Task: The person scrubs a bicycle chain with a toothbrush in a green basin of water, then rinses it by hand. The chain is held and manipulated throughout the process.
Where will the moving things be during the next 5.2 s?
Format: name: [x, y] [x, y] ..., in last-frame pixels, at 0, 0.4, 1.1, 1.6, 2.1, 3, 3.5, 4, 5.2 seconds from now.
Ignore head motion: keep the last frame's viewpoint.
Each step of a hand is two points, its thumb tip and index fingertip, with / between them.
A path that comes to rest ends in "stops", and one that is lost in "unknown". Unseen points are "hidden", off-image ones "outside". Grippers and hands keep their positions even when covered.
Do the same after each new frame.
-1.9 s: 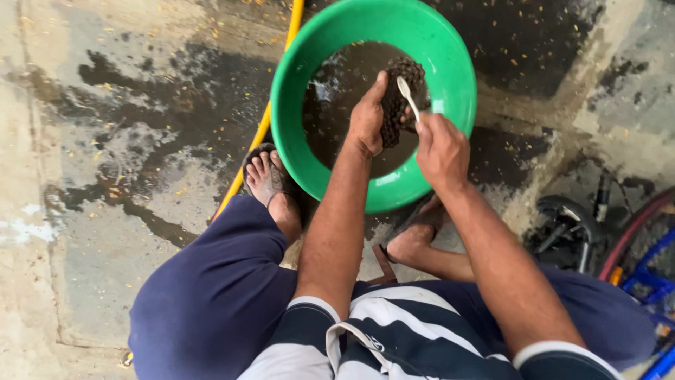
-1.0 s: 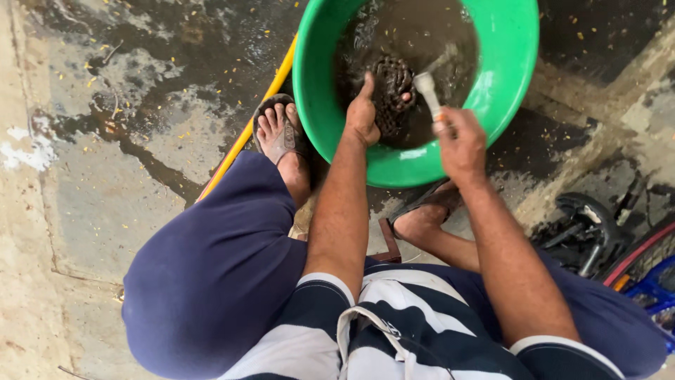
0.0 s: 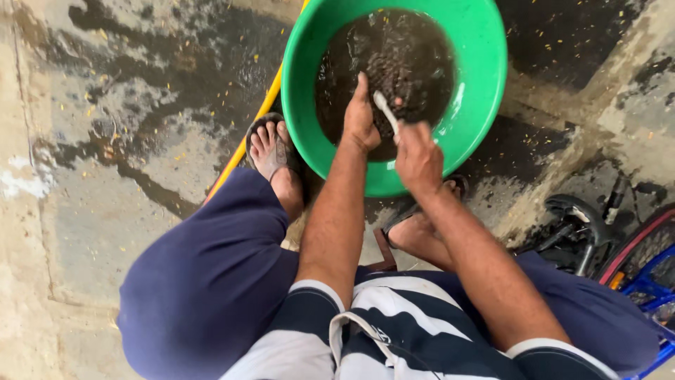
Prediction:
bicycle chain: [391, 76] [400, 79] [399, 72] [398, 77] [404, 76] [406, 80] [403, 74] [380, 72] [403, 75]
white and orange toothbrush: [391, 118] [401, 105] [460, 77] [452, 106] [455, 105] [440, 107] [428, 109] [438, 113] [430, 115]
left hand: [364, 70]/[396, 72] [367, 57]/[412, 59] [398, 59]/[400, 49] [397, 59]/[407, 42] [411, 81]/[408, 60] [385, 51]/[436, 63] [375, 58]/[428, 67] [356, 54]/[404, 53] [384, 60]/[425, 62]
right hand: [404, 125]/[401, 110] [409, 127]/[406, 118] [430, 89]/[443, 78] [420, 120]/[433, 114] [431, 104]/[428, 100] [414, 109]/[415, 108] [412, 109]/[407, 122] [439, 127]/[440, 112] [450, 108]/[450, 112]

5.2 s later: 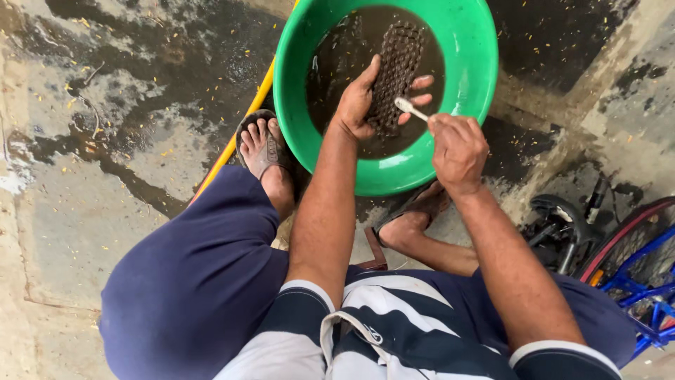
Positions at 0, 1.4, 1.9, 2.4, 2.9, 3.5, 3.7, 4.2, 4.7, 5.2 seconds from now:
bicycle chain: [394, 74] [372, 64] [381, 60] [384, 52] [387, 51] [377, 49] [375, 47] [385, 50] [385, 54] [391, 51]
white and orange toothbrush: [421, 115] [419, 120] [404, 95] [389, 102] [398, 118] [408, 110] [402, 124] [449, 96] [428, 102] [428, 105]
left hand: [376, 59]/[417, 62] [346, 46]/[389, 62] [353, 41]/[398, 64] [352, 34]/[397, 50] [357, 33]/[404, 55] [348, 30]/[395, 43] [351, 28]/[398, 41] [387, 36]/[402, 37] [384, 35]/[405, 31] [362, 39]/[406, 37]
right hand: [441, 108]/[441, 112] [425, 126]/[427, 117] [414, 114]/[412, 113] [394, 125]/[393, 120] [406, 126]/[405, 120] [413, 120]/[415, 120] [414, 124]/[416, 120] [431, 98]/[431, 89] [399, 102]/[405, 96] [394, 92]/[403, 95]

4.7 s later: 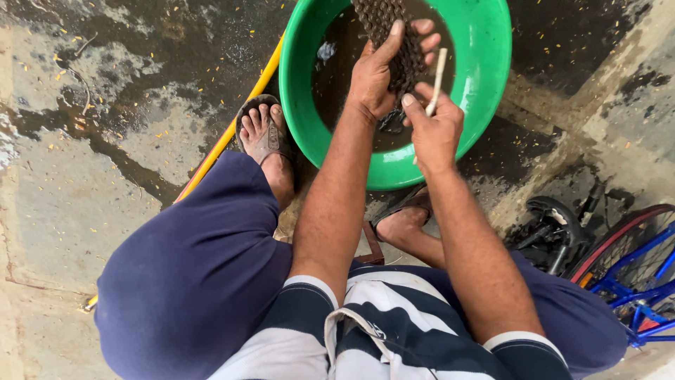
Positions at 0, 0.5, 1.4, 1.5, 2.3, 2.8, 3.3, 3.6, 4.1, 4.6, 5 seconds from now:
bicycle chain: [393, 44] [401, 41] [378, 43] [376, 36] [393, 33] [399, 37] [393, 31] [397, 32] [393, 34] [388, 38] [375, 42]
white and orange toothbrush: [435, 97] [434, 100] [403, 104] [395, 118] [415, 99] [423, 91] [428, 99] [427, 91] [416, 115] [415, 113] [430, 119]
left hand: [395, 24]/[416, 22] [372, 27]/[417, 28] [349, 21]/[394, 25] [351, 24]/[396, 27] [364, 21]/[409, 18] [367, 20]/[416, 28] [364, 20]/[414, 24] [367, 14]/[418, 35] [364, 19]/[408, 25] [366, 25]/[409, 32] [337, 26]/[394, 34]
right hand: [405, 95]/[412, 89] [401, 85]/[409, 89] [408, 120]/[405, 124] [407, 118]/[405, 123] [415, 117]/[414, 124] [423, 116]/[425, 119] [433, 115]/[435, 115] [429, 115]/[429, 117] [428, 126]/[430, 123] [422, 112]/[424, 116] [431, 125]/[434, 124]

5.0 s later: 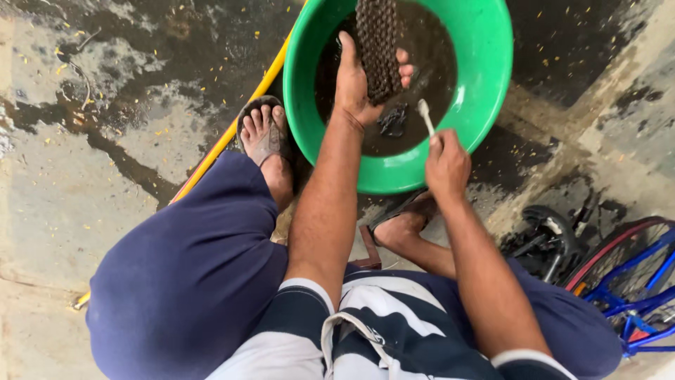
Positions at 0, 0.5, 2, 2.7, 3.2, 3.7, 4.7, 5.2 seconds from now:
bicycle chain: [378, 49] [408, 54] [436, 106] [390, 68] [383, 57] [402, 57] [391, 52] [400, 52]
white and orange toothbrush: [429, 126] [407, 122] [492, 95] [453, 113] [431, 130] [428, 100] [403, 127] [397, 110]
left hand: [340, 31]/[397, 41] [350, 43]/[423, 49] [395, 43]/[437, 105] [339, 46]/[398, 47] [341, 34]/[400, 37] [365, 32]/[414, 49] [346, 27]/[411, 33] [353, 24]/[412, 35]
right hand: [430, 132]/[432, 131] [422, 131]/[426, 127] [458, 97]/[463, 86] [431, 104]/[430, 106] [433, 149]/[433, 135] [428, 133]/[424, 132] [409, 139]/[399, 142] [403, 134]/[398, 138]

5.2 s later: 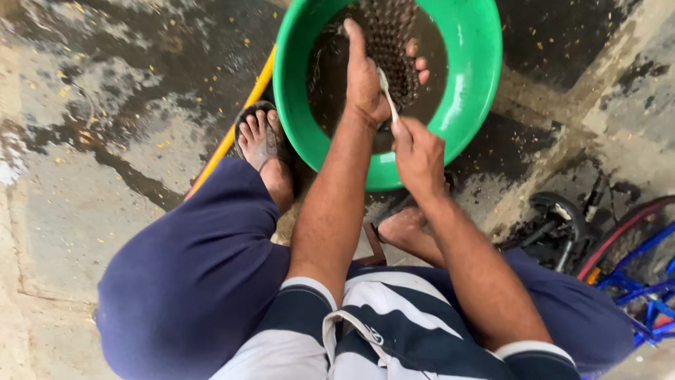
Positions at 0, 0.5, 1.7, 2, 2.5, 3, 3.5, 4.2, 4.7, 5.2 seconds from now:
bicycle chain: [390, 47] [369, 51] [393, 52] [384, 50] [398, 53] [384, 49] [391, 50] [412, 59] [396, 62] [373, 56]
white and orange toothbrush: [392, 106] [415, 128] [420, 119] [409, 122] [417, 89] [415, 126] [420, 108] [432, 76] [436, 85] [441, 110]
left hand: [342, 24]/[402, 30] [322, 24]/[382, 30] [386, 37]/[412, 35] [366, 41]/[404, 30] [375, 30]/[422, 31] [362, 28]/[405, 27] [367, 27]/[407, 29] [384, 24]/[439, 41] [358, 47]/[431, 53] [326, 42]/[391, 30]
right hand: [400, 129]/[396, 133] [418, 138]/[418, 140] [436, 134]/[435, 122] [418, 133]/[419, 128] [427, 126]/[426, 122] [425, 137]/[424, 135] [430, 137]/[428, 134] [416, 95]/[427, 94] [426, 93]/[413, 94] [442, 129]/[439, 115]

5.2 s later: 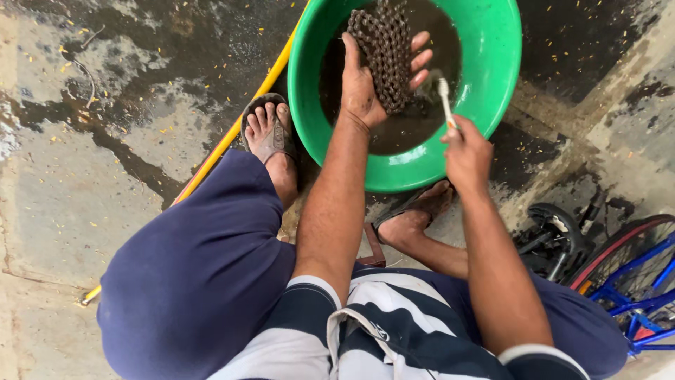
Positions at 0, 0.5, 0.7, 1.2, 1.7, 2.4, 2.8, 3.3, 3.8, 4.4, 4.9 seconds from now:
bicycle chain: [386, 55] [395, 46] [394, 41] [405, 45] [416, 48] [420, 49] [413, 45] [398, 48] [419, 42] [396, 42] [406, 44]
white and orange toothbrush: [448, 114] [410, 121] [402, 131] [418, 110] [436, 94] [415, 115] [417, 120] [450, 130] [422, 119] [424, 114] [428, 95]
left hand: [339, 37]/[406, 30] [365, 33]/[418, 35] [365, 31]/[417, 32] [369, 14]/[423, 14] [379, 24]/[437, 24] [384, 24]/[437, 40] [379, 19]/[430, 30] [368, 19]/[422, 18] [379, 20]/[431, 25] [361, 20]/[421, 34] [375, 27]/[438, 45]
right hand: [448, 133]/[446, 120] [416, 135]/[414, 141] [413, 135]/[411, 142] [421, 140]/[421, 144] [438, 119]/[437, 129] [428, 145]/[428, 149] [434, 144]/[436, 146] [449, 140]/[452, 137] [444, 141]/[444, 140] [433, 117]/[438, 116] [439, 109]/[439, 117]

